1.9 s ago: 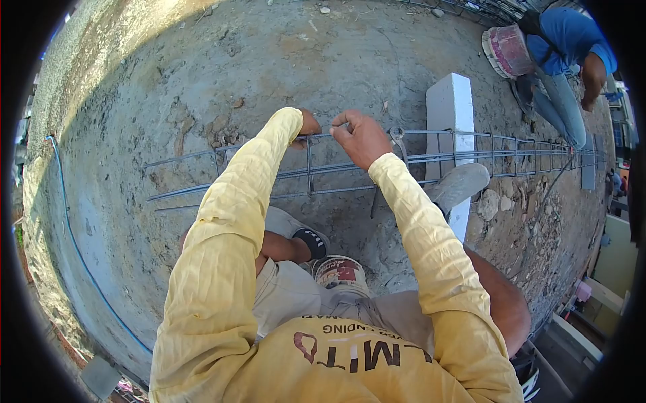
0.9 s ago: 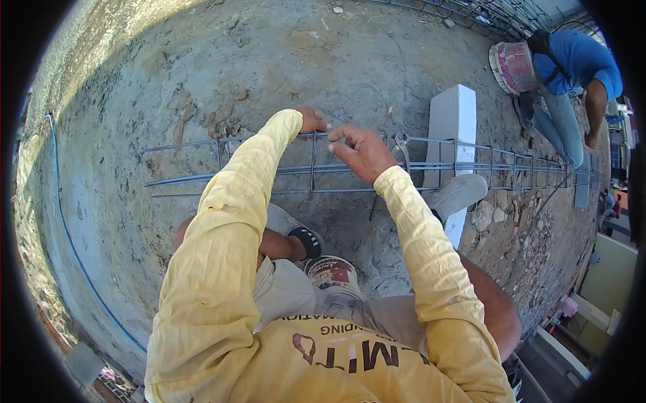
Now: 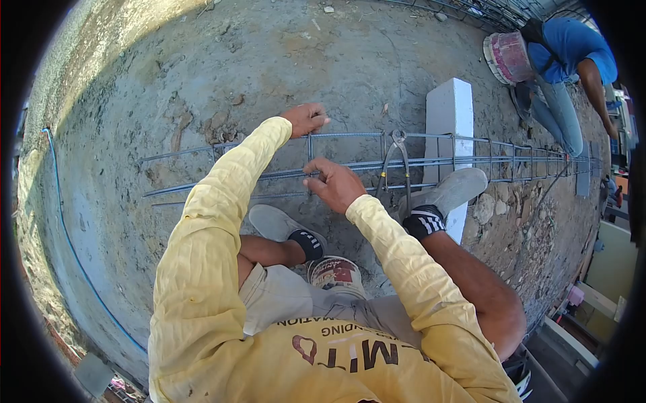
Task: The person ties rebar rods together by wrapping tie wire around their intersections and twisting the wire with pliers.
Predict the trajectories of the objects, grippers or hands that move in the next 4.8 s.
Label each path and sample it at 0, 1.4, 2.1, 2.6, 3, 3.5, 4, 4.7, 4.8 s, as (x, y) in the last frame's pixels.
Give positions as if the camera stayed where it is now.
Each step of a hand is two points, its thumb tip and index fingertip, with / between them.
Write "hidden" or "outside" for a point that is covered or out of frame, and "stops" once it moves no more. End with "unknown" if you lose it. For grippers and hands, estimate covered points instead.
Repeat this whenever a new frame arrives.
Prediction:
pliers with black and yellow handles: (397, 152) (397, 152) (397, 152) (397, 152) (397, 152) (393, 156) (393, 146) (331, 165) (334, 163)
thin tie wire: (311, 141) (306, 147) (316, 120) (320, 130) (305, 138) (307, 133) stops
left hand: (329, 118)/(320, 122) (304, 130)/(308, 128) (307, 125)/(303, 129) (290, 146)/(287, 140) (292, 127)/(284, 118) (310, 187)/(300, 197) (309, 177)/(308, 179) (312, 183)/(321, 184) (312, 182)/(321, 183)
right hand: (310, 184)/(312, 173) (290, 201)/(298, 185) (327, 115)/(332, 113) (350, 135)/(348, 130) (321, 190)/(323, 177) (380, 192)/(398, 185) (390, 172)/(383, 169) (335, 165)/(325, 166) (345, 167)/(333, 165)

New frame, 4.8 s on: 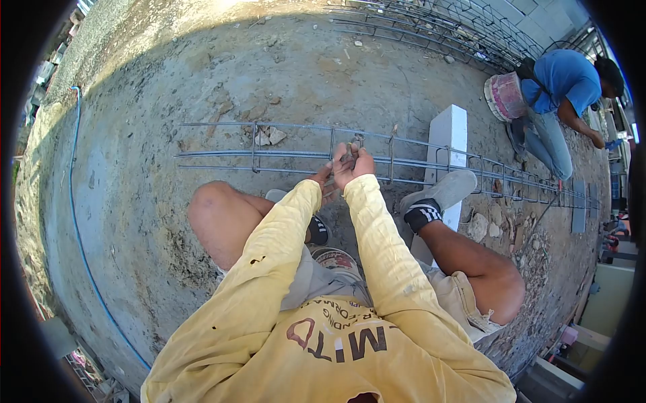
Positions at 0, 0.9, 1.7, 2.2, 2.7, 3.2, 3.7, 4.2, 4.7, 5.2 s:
pliers with black and yellow handles: (351, 154) (323, 151) (280, 133) (280, 127) (310, 132) (309, 119) (316, 112) (319, 109) (319, 102) (319, 96)
right hand: (362, 150)/(353, 146) (358, 166)/(358, 163) (355, 151)/(355, 143) (353, 133)/(363, 130) (363, 145)/(370, 152) (370, 149)/(377, 128) (363, 124)/(381, 129) (377, 140)/(381, 121) (366, 123)/(386, 132) (367, 146)/(383, 141)

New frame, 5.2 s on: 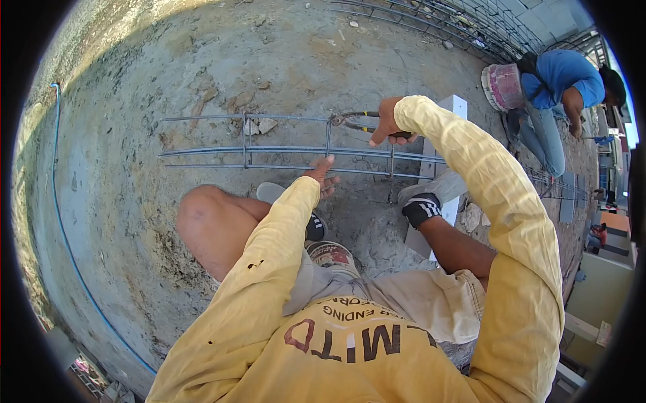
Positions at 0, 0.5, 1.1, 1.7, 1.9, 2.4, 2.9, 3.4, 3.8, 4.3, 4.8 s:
pliers with black and yellow handles: (359, 121) (357, 103) (356, 110) (357, 108) (357, 109) (358, 114) (364, 121) (355, 112) (359, 112) (359, 121) (358, 114)
thin tie wire: (332, 119) (332, 116) (332, 117) (338, 117) (338, 117) (358, 126) (343, 122) (327, 117) stops
left hand: (333, 157)/(328, 161) (332, 156)/(325, 159) (331, 157)/(324, 159) (375, 189)/(375, 196) (370, 134)/(362, 133) (379, 134)/(389, 137) (348, 106)/(348, 124) (326, 70)/(330, 76) (345, 72)/(348, 77) (351, 63)/(350, 68) (353, 53)/(354, 62)
right hand: (374, 145)/(391, 140) (381, 107)/(375, 81) (370, 109)/(395, 108) (370, 102)/(390, 100) (380, 105)/(387, 101) (372, 116)/(383, 114) (390, 137)/(392, 122) (371, 123)/(380, 103) (371, 113)/(393, 115) (376, 147)/(394, 143) (377, 126)/(388, 108)

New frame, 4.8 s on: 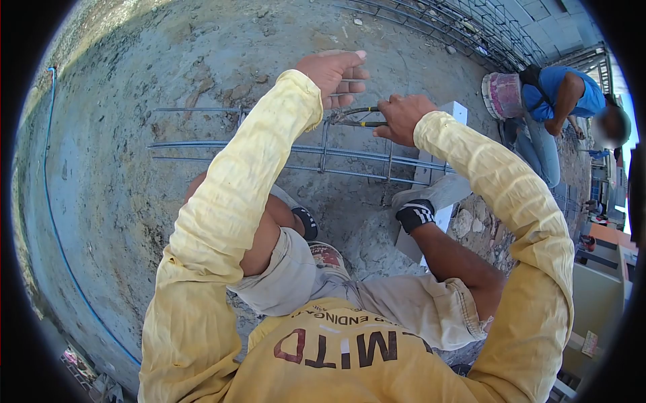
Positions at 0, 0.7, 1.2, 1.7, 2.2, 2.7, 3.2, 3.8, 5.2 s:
pliers with black and yellow handles: (360, 117) (363, 125) (367, 136) (366, 151) (372, 150) (372, 147) (382, 148) stops
thin tie wire: (330, 117) (331, 113) (340, 109) (359, 121) (324, 105) (331, 109) (310, 153) (266, 174) (222, 155)
left hand: (363, 55)/(362, 63) (357, 49)/(358, 58) (351, 92)/(345, 74) (352, 152)/(362, 127) (327, 104)/(320, 82) (338, 104)/(333, 88) (303, 143)/(296, 141) (243, 157)/(232, 157) (221, 154)/(218, 155)
right hand: (379, 131)/(391, 112) (370, 129)/(396, 145) (376, 155)/(384, 157) (379, 178)/(393, 159) (413, 159)/(414, 172) (403, 151)/(407, 143) (328, 175)/(322, 174) (307, 187)/(304, 180) (285, 162)/(285, 160)

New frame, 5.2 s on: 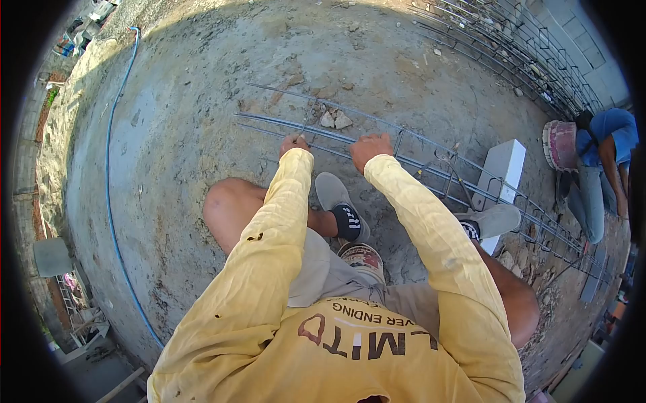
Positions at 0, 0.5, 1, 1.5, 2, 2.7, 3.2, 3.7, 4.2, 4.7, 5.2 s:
thin tie wire: (303, 139) (275, 160) (286, 159) (282, 161) (285, 153) (286, 161) (299, 160) (302, 153) stops
left hand: (303, 138)/(299, 139) (290, 143)/(290, 149) (302, 151)/(311, 151) (297, 153)/(302, 153) (293, 145)/(299, 147) (296, 156)/(302, 156) (303, 164)/(300, 161) (303, 159)/(303, 159) (290, 133)/(289, 140) (286, 133)/(288, 143) (291, 138)/(293, 145)
right hand: (360, 155)/(360, 155) (348, 149)/(349, 147) (340, 148)/(338, 147) (348, 146)/(347, 145) (337, 145)/(338, 145) (337, 141)/(338, 141) (321, 137)/(322, 136) (308, 155)/(302, 148) (313, 157)/(304, 153) stops

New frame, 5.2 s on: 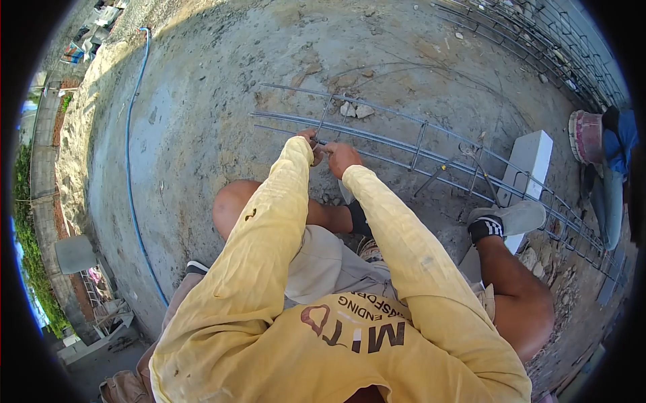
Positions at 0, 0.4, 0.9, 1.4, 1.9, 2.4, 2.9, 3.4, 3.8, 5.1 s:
pliers with black and yellow handles: (467, 161) (467, 161) (467, 161) (467, 161) (467, 161) (464, 160) (430, 144) (377, 176) (356, 174) (332, 167)
left hand: (310, 130)/(313, 137) (312, 135)/(317, 145) (311, 140)/(310, 144) (316, 140)/(313, 143) (299, 145)/(294, 141) (319, 125)/(304, 119) (316, 130)/(307, 123) (319, 131)/(307, 124) (314, 132)/(310, 131) (313, 132)/(309, 128)
right hand: (332, 155)/(322, 149) (333, 157)/(324, 148) (336, 157)/(329, 152) (326, 171)/(319, 161) (449, 140)/(455, 137) (482, 175)/(486, 173) (432, 154)/(439, 149) (375, 184)/(374, 189) (349, 182)/(352, 170) (336, 194)/(335, 178)

